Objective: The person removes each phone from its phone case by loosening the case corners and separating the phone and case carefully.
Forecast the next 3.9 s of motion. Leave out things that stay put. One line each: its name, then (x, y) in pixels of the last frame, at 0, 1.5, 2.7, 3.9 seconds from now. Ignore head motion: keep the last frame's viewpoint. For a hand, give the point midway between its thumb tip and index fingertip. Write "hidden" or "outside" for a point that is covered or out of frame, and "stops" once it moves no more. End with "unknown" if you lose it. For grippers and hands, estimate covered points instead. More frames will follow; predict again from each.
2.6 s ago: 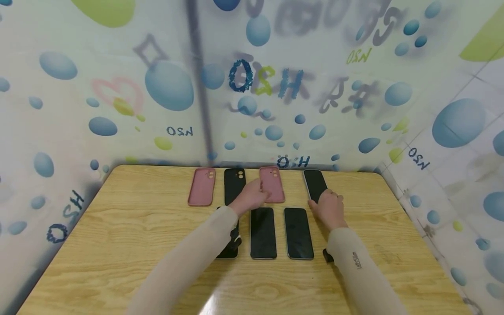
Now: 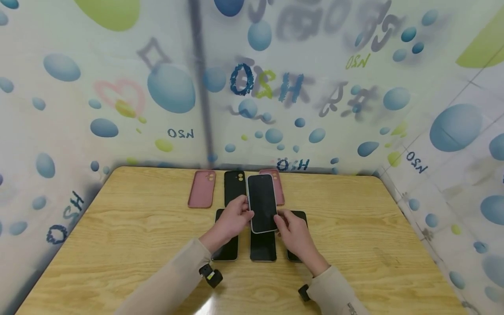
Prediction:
black smartphone: (262, 203) (262, 206) (264, 208) (265, 220)
light blue phone case: (262, 203) (262, 206) (264, 208) (265, 220)
left hand: (250, 208) (247, 212) (250, 211) (250, 220)
right hand: (270, 215) (268, 227) (268, 227) (276, 208)

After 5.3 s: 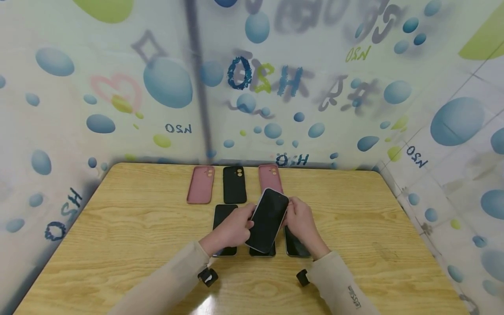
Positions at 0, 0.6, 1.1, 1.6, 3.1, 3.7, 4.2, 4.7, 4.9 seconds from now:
black smartphone: (267, 220) (267, 216) (260, 207) (261, 206) (267, 210) (272, 209) (284, 211) (295, 215) (300, 216)
light blue phone case: (267, 220) (266, 216) (259, 207) (260, 206) (259, 209) (257, 208) (260, 207) (263, 206) (265, 206)
left hand: (251, 219) (251, 215) (245, 209) (246, 207) (249, 211) (248, 210) (247, 209) (249, 207) (251, 207)
right hand: (282, 203) (280, 200) (270, 212) (265, 228) (268, 230) (278, 229) (290, 232) (300, 234) (303, 235)

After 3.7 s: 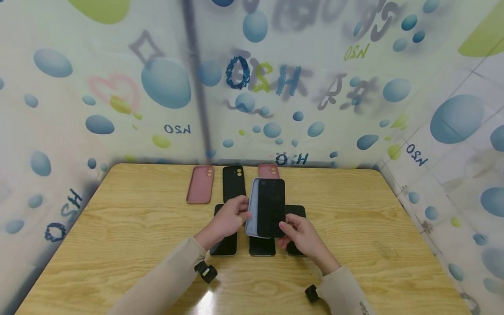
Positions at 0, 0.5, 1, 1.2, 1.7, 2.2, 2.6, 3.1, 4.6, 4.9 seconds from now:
black smartphone: (271, 208) (283, 211) (295, 214) (300, 216) (314, 215) (322, 221) (328, 226) (330, 230) stops
light blue phone case: (257, 207) (260, 207) (262, 205) (264, 205) (270, 202) (277, 196) (281, 194) (283, 194) (289, 194) (289, 192)
left hand: (248, 210) (247, 209) (249, 207) (251, 206) (259, 203) (266, 195) (271, 193) (273, 194) (281, 194) (281, 194)
right hand: (277, 229) (289, 231) (299, 233) (303, 234) (319, 234) (328, 237) (334, 242) (337, 246) (329, 220) (324, 212)

